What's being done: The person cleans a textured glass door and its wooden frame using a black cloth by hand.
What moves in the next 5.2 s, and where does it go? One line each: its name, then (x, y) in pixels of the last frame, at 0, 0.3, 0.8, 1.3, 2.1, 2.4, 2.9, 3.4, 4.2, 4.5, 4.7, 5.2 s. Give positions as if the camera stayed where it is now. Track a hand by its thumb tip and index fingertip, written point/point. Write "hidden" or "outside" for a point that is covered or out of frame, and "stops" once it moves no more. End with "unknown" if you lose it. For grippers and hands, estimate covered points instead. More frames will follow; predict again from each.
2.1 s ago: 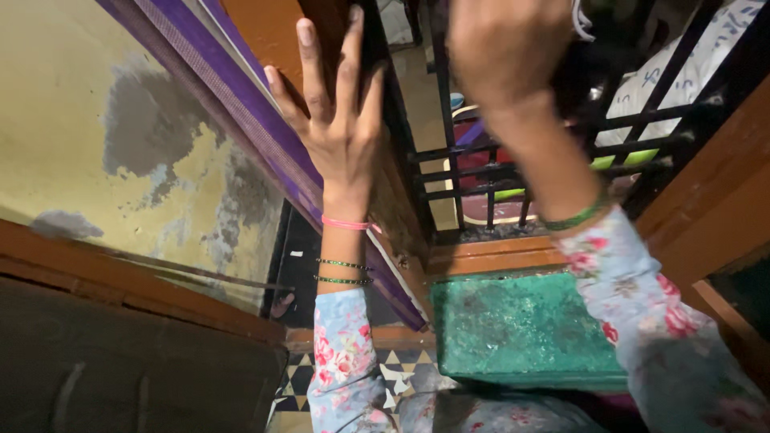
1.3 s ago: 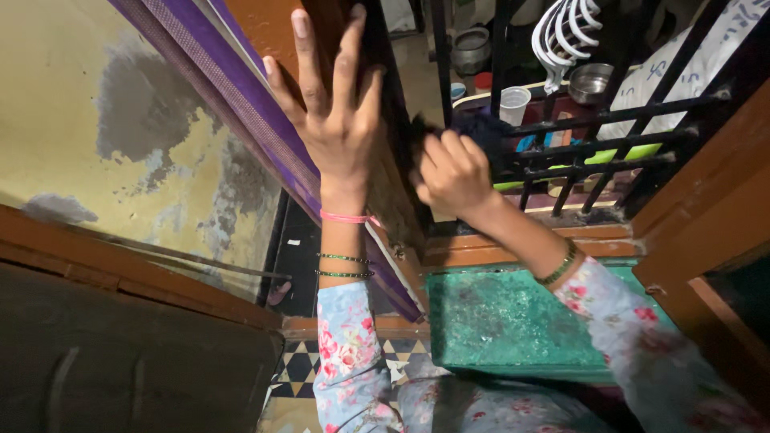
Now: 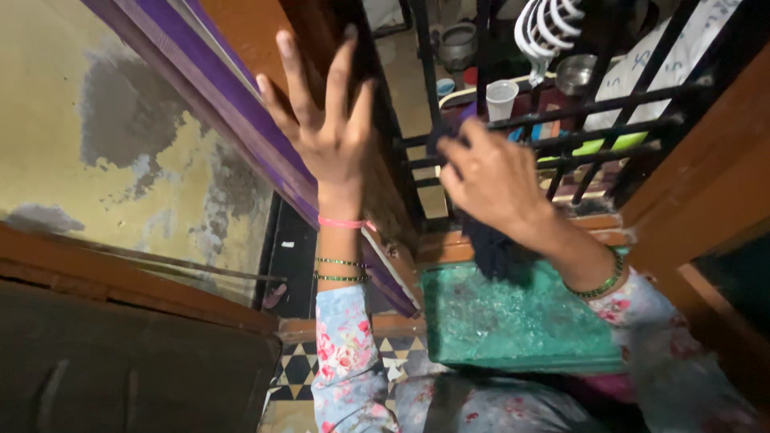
black cloth: (491, 241) (453, 80) (473, 113) (479, 173) (558, 23) (542, 104) (532, 187) (516, 259) (517, 251) (519, 251) (483, 255) (482, 248)
left hand: (358, 68)/(361, 72) (355, 66)/(359, 71) (369, 71)/(371, 72) (449, 105)/(464, 67) (460, 111)/(462, 96) (463, 105)/(462, 94) (468, 170)/(468, 134) (517, 242)/(488, 197) (487, 253)/(469, 235) (473, 255)/(464, 245) (468, 243)/(465, 235) (486, 248)/(483, 232)
right hand: (451, 160)/(448, 143) (460, 2)/outside (466, 145)/(471, 107) (471, 187)/(469, 163) (548, 53)/(552, 16) (561, 118)/(557, 92) (552, 210)/(539, 180) (528, 224)/(523, 209) (556, 204)/(546, 195) (573, 199)/(563, 193) (520, 254)/(507, 235) (503, 261)/(498, 244)

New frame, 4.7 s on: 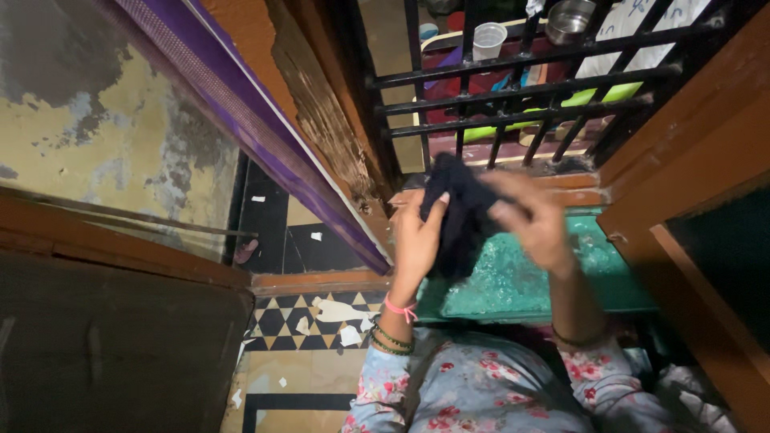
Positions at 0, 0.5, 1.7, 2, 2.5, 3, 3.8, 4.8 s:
black cloth: (458, 214) (457, 206) (494, 237) (485, 238) (472, 219) (465, 215) (513, 157) (461, 93)
left hand: (443, 201)/(441, 192) (462, 207)/(460, 190) (496, 261)/(477, 198) (487, 249)/(467, 220) (473, 212)/(458, 197) (460, 208)/(448, 194) (447, 198)/(426, 179) (404, 110)/(403, 91)
right hand: (497, 214)/(485, 193) (478, 221)/(474, 202) (494, 225)/(483, 209) (499, 215)/(502, 199) (491, 220)/(487, 189) (497, 219)/(477, 203) (501, 170)/(544, 123) (424, 134)/(427, 135)

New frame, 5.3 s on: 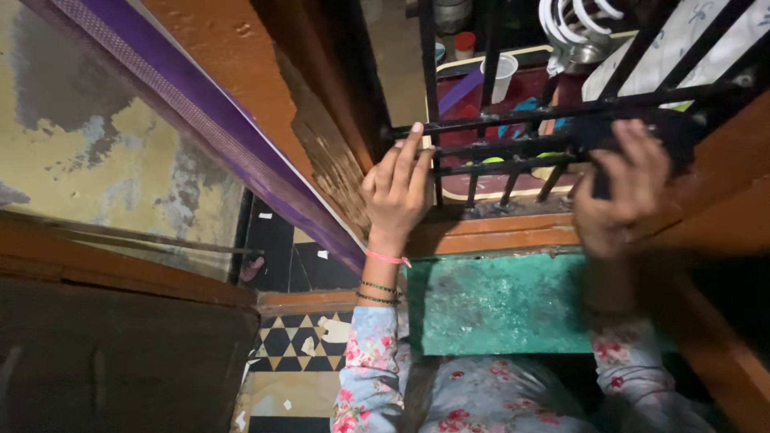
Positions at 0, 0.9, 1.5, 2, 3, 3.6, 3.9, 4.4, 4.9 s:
black cloth: (632, 142) (448, 145) (635, 117) (636, 143) (456, 175) (563, 170) (608, 170) (459, 202) (461, 213)
left hand: (423, 156)/(425, 147) (422, 172)/(415, 158) (417, 158)/(415, 151) (420, 160)/(418, 151) (411, 171)/(413, 168) (406, 174)/(408, 178) (406, 175)/(410, 180) (435, 231)/(432, 210) (438, 244)/(428, 215)
right hand: (600, 167)/(600, 158) (435, 174)/(434, 165) (628, 138)/(637, 104) (616, 165)/(625, 149) (429, 206)/(425, 198) (546, 191)/(548, 174) (587, 194)/(597, 171) (448, 215)/(441, 195) (440, 234)/(431, 213)

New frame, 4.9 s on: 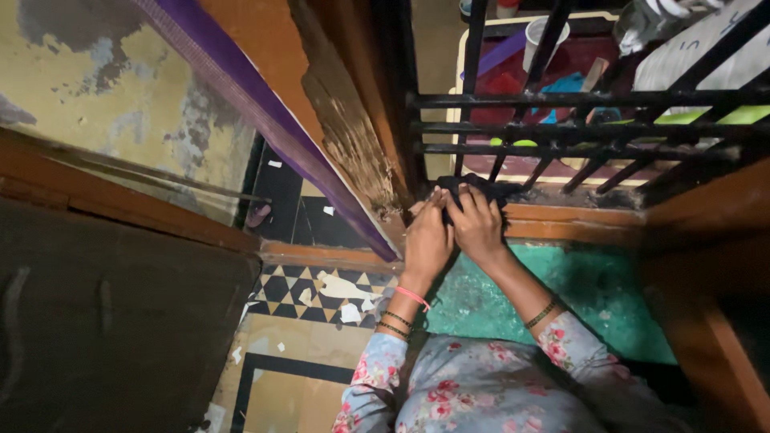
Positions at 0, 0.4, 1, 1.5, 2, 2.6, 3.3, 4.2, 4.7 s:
black cloth: (478, 195) (467, 197) (502, 180) (502, 192) (540, 184) (533, 196) (533, 200) stops
left hand: (448, 224)/(442, 192) (443, 221)/(445, 201) (472, 214)/(474, 176) (475, 224)/(474, 195) (493, 214)/(492, 186) (483, 224)/(485, 192) (478, 225)/(484, 196) (477, 227)/(482, 197) (474, 229)/(482, 198)
right hand: (452, 213)/(446, 190) (458, 216)/(456, 196) (479, 202)/(478, 180) (489, 223)/(481, 203) (530, 205)/(524, 180) (517, 220)/(509, 195) (515, 225)/(506, 197) (510, 227)/(504, 197) (508, 229)/(504, 199)

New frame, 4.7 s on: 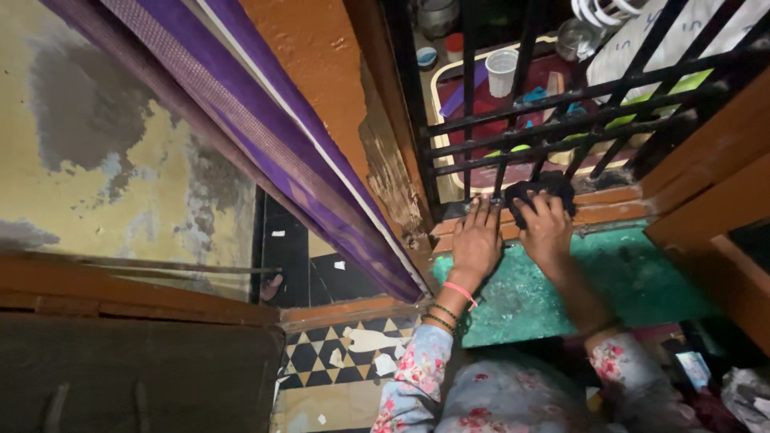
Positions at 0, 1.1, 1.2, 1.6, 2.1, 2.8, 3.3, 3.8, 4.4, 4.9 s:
black cloth: (539, 197) (542, 194) (544, 194) (545, 196) (546, 197) (544, 194) (545, 196) (547, 197) (546, 197) (568, 189)
left hand: (496, 233)/(496, 204) (532, 230)/(515, 199) (521, 223)/(504, 193) (516, 207)/(487, 181) (524, 209)/(486, 175) (509, 205)/(492, 176) (503, 210)/(498, 189) (509, 211)/(502, 190) (507, 227)/(501, 199) (499, 202)/(489, 180)
right hand: (527, 224)/(516, 199) (526, 222)/(518, 199) (527, 224)/(520, 198) (538, 224)/(523, 199) (538, 224)/(523, 201) (536, 226)/(523, 201) (533, 222)/(524, 201) (536, 228)/(525, 201) (534, 228)/(523, 202) (574, 202)/(566, 180)

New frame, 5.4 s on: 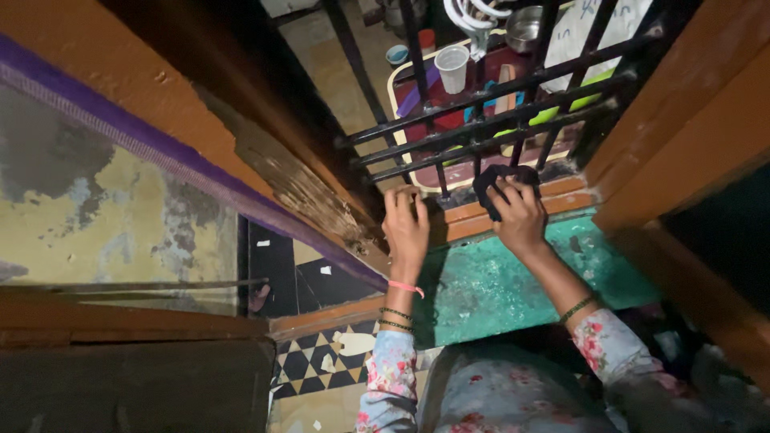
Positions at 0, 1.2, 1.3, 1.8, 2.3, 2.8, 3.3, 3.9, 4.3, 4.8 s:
black cloth: (503, 184) (533, 152) (532, 151) (523, 179) (524, 179) (524, 179) (524, 181) (540, 167) (536, 173) (561, 172)
left hand: (418, 197)/(414, 188) (335, 338)/(308, 340) (344, 326)/(312, 325) (391, 284)/(361, 275) (432, 255)/(413, 238) (441, 233)/(425, 211) (441, 235)/(425, 212) stops
right hand: (498, 213)/(489, 189) (527, 166)/(532, 146) (517, 166)/(524, 147) (515, 204)/(505, 184) (520, 198)/(512, 185) (519, 199)/(510, 184) (520, 195)/(509, 182) (531, 195)/(529, 172) (549, 177)/(546, 158) (536, 197)/(549, 176)

